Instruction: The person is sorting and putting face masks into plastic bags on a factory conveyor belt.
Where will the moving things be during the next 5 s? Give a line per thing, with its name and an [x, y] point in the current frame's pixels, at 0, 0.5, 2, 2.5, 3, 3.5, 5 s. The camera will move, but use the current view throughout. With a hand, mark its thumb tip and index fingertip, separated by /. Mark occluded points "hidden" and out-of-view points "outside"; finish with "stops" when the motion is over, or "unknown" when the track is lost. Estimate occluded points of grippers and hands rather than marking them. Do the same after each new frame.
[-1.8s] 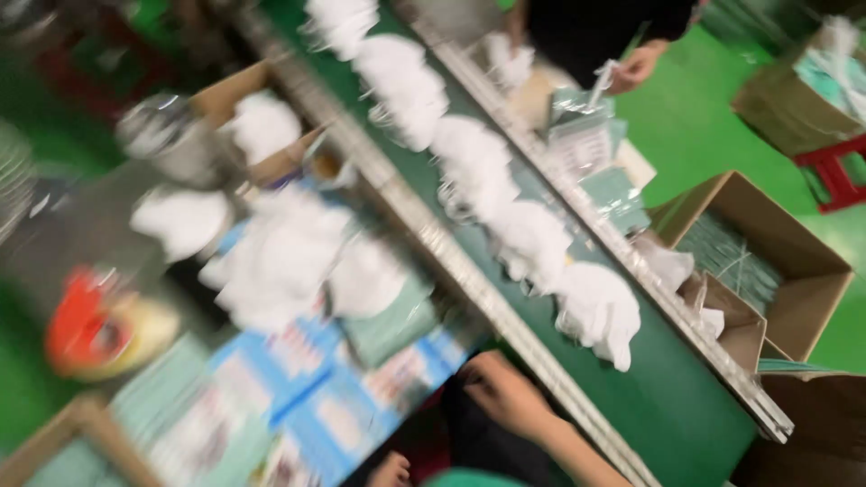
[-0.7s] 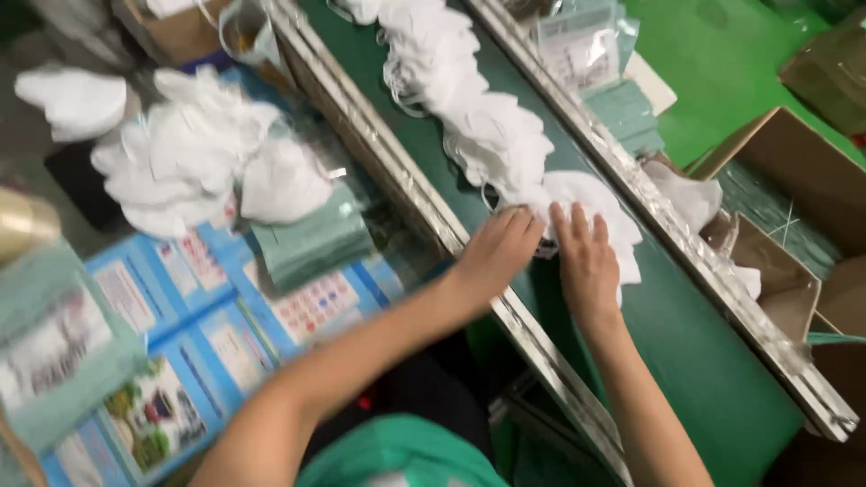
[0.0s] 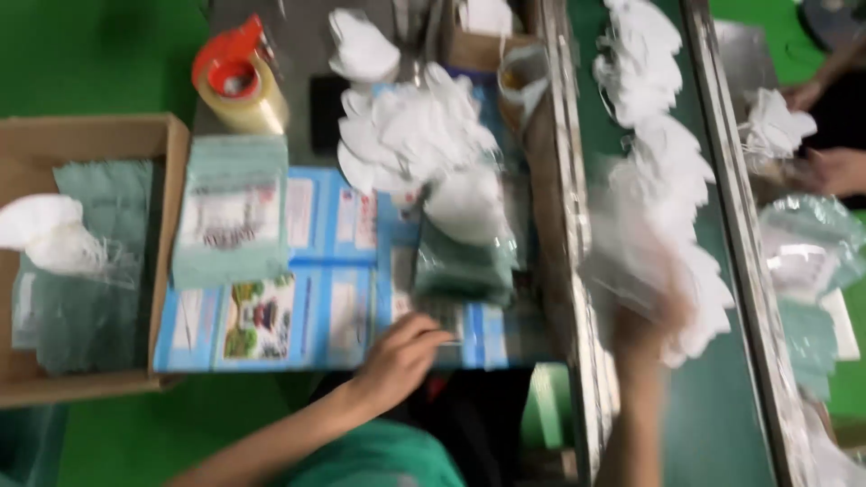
stack of white face masks: [633, 257] [462, 185] [530, 316] [497, 260] [523, 268] [504, 272] [527, 344]
green printed plastic bag: hidden hidden [481, 211] [466, 206] [476, 212] [469, 214] [510, 268]
left hand: [431, 348]/[448, 337] [329, 299]/[348, 292] [461, 270]/[464, 253] [492, 231]/[508, 239] [470, 267]/[474, 259] [482, 260]/[481, 260] [517, 337]/[517, 317]
right hand: [639, 285]/[650, 262] [466, 200]/[505, 170] [533, 332]/[529, 323] [521, 263]/[515, 255] [547, 276]/[539, 265] [535, 273]/[526, 265] [552, 348]/[579, 340]

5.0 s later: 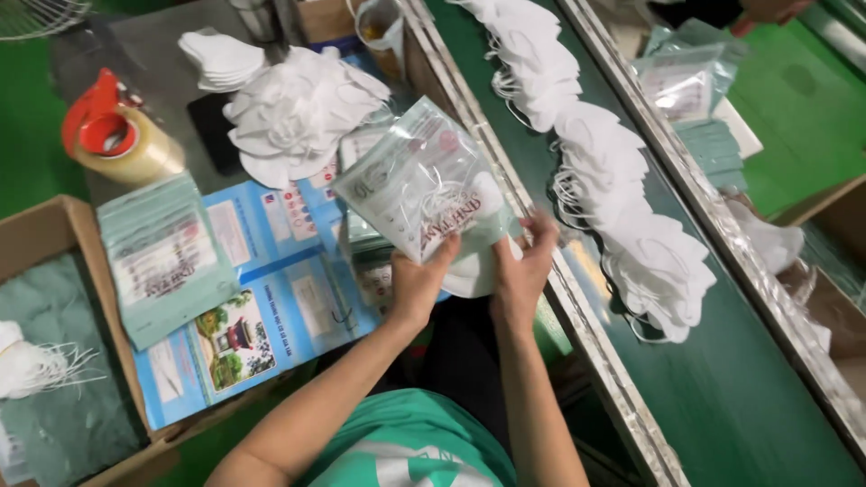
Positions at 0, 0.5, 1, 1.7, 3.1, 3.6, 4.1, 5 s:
stack of white face masks: [460, 237] [505, 240] [577, 373] outside hidden hidden hidden hidden
green printed plastic bag: [422, 183] [506, 234] [596, 367] outside hidden hidden hidden hidden
stack of white face masks: [659, 275] [659, 275] [659, 275] [659, 275] [740, 433] [706, 398] [693, 348] [445, 203]
left hand: [455, 239]/[452, 226] [523, 368]/[530, 350] [563, 309]/[567, 308] [687, 399]/[743, 367] [684, 423]/[786, 377] [672, 397]/[733, 325] [637, 352]/[673, 288] [422, 200]/[413, 193]
right hand: [491, 237]/[511, 221] [544, 286]/[540, 284] [659, 371]/[671, 364] outside [716, 442]/[839, 446] [688, 395]/[789, 388] [692, 365]/[711, 347] [441, 183]/[445, 182]

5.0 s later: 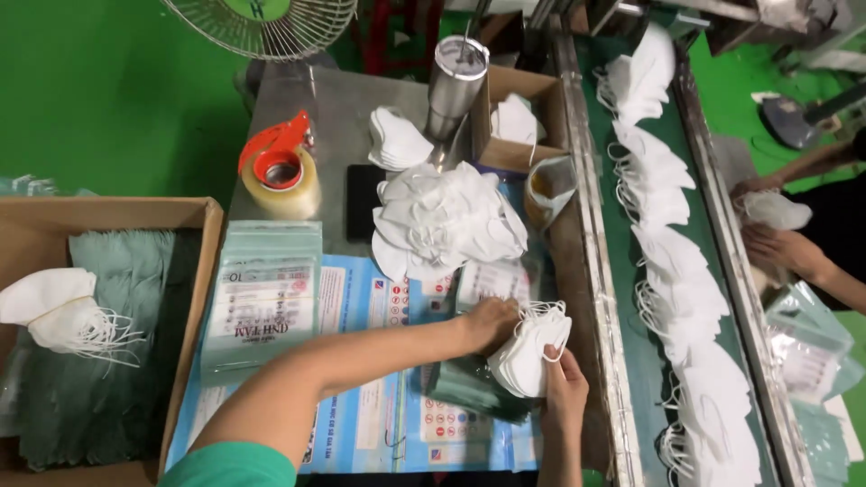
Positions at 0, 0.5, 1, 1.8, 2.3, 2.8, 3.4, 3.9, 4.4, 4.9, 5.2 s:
stack of white face masks: [530, 349] [560, 358] [601, 417] outside outside hidden hidden hidden hidden hidden hidden
green printed plastic bag: [490, 298] [519, 327] [616, 353] outside outside outside hidden hidden hidden hidden hidden
stack of white face masks: [710, 413] [710, 413] [710, 413] [710, 413] [710, 413] [710, 413] outside outside outside outside outside
left hand: [508, 334]/[503, 322] [546, 362]/[541, 362] [579, 420]/[577, 406] outside outside outside outside outside outside outside outside
right hand: [550, 347]/[548, 341] [558, 391]/[574, 390] [629, 430]/[655, 422] outside outside outside outside outside outside outside outside

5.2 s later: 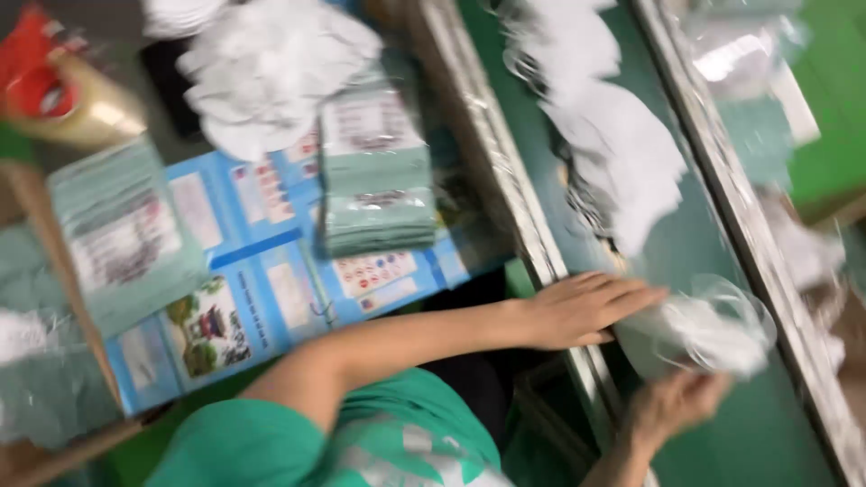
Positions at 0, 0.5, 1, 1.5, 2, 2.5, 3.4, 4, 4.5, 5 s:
stack of white face masks: [704, 331] [419, 189] [409, 215] [423, 200] [405, 203] [459, 268] hidden hidden hidden hidden
green printed plastic bag: [376, 162] [359, 147] [355, 124] [402, 118] [412, 203] [468, 255] hidden hidden hidden hidden
stack of white face masks: [568, 41] [568, 41] [568, 41] [568, 41] [568, 41] [568, 41] [620, 173] [648, 207] [620, 226] [617, 191]
left hand: [598, 333]/[643, 283] [378, 182]/[380, 173] [383, 182]/[373, 185] [409, 206]/[412, 194] [433, 286]/[443, 277] [419, 225]/[417, 227] [576, 187]/[611, 127] [607, 224]/[665, 128] [605, 236]/[630, 129] [395, 174]/[397, 168]
right hand: [696, 353]/[703, 338] [458, 189]/[453, 183] [422, 198]/[439, 191] [445, 204]/[459, 189] [464, 228]/[459, 215] [548, 251]/[564, 233] [652, 256]/[682, 253] [615, 227]/[728, 183] [594, 238]/[688, 186] [609, 198]/[616, 188]

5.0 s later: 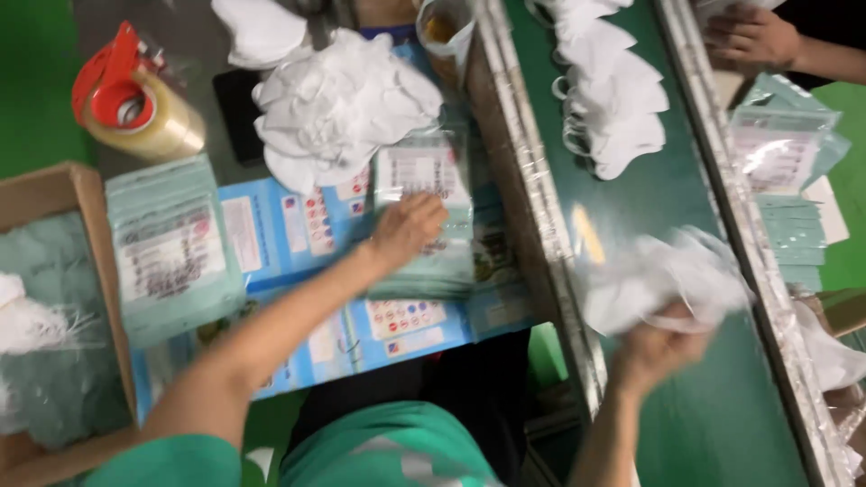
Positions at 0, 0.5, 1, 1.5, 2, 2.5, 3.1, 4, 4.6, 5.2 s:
stack of white face masks: [666, 284] [491, 241] [461, 262] [487, 277] [502, 226] [507, 287] [515, 379] hidden hidden hidden
green printed plastic bag: [422, 203] [424, 194] [417, 210] [492, 204] [494, 205] [490, 312] [531, 366] hidden hidden hidden
stack of white face masks: [612, 108] [612, 108] [612, 108] [612, 108] [612, 108] [612, 108] [612, 108] [659, 256] [659, 286] [642, 313]
left hand: [444, 228]/[447, 223] [439, 240]/[439, 226] [438, 234]/[445, 219] [446, 263]/[435, 222] [494, 306]/[499, 286] [512, 327]/[521, 311] [526, 324]/[515, 327] [623, 323]/[686, 257] [636, 315]/[679, 217] [621, 329]/[667, 240]
right hand: [658, 290]/[664, 280] [505, 239]/[493, 225] [475, 255]/[481, 250] [514, 262]/[531, 246] [522, 285]/[516, 275] [519, 337]/[533, 318] [598, 343]/[592, 334] [702, 282]/[722, 269] [642, 312]/[756, 285] [616, 321]/[725, 285]

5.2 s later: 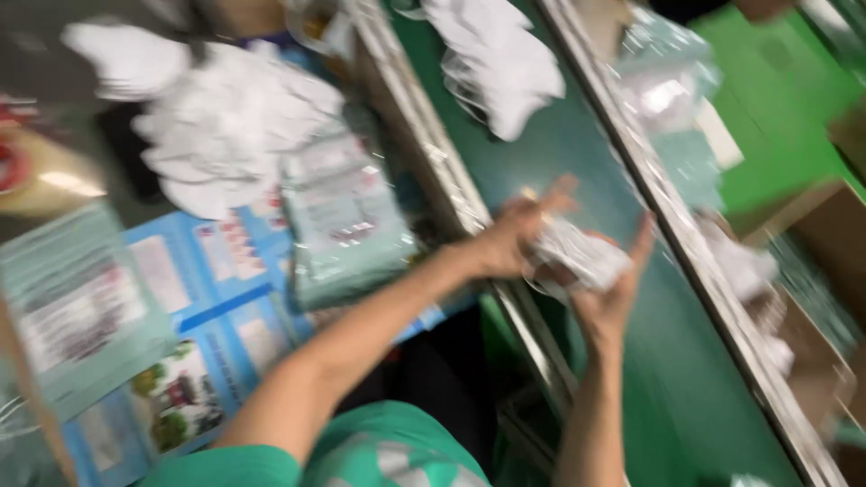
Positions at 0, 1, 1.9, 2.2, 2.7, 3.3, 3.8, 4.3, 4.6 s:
stack of white face masks: [575, 254] [400, 250] [415, 252] [456, 229] [474, 230] [466, 346] hidden hidden hidden
green printed plastic bag: [345, 223] [353, 207] [419, 183] [453, 166] [473, 230] [475, 326] [627, 401] hidden hidden
stack of white face masks: hidden hidden [484, 37] [484, 37] [484, 37] [484, 37] [484, 37] [476, 19] [460, 51]
left hand: [555, 272]/[575, 178] [366, 255]/[372, 244] [367, 267]/[346, 242] [447, 244]/[446, 230] [512, 342]/[515, 329] [432, 291]/[434, 285] [498, 318]/[496, 287] [415, 201]/[412, 156] [436, 135]/[415, 47]
right hand: [545, 264]/[632, 208] [419, 237]/[414, 227] [432, 250]/[446, 224] [490, 244]/[521, 215] [521, 277]/[522, 262] [554, 308]/[558, 304] [606, 390]/[626, 372] [485, 84]/[453, 25] [492, 78]/[477, 58]

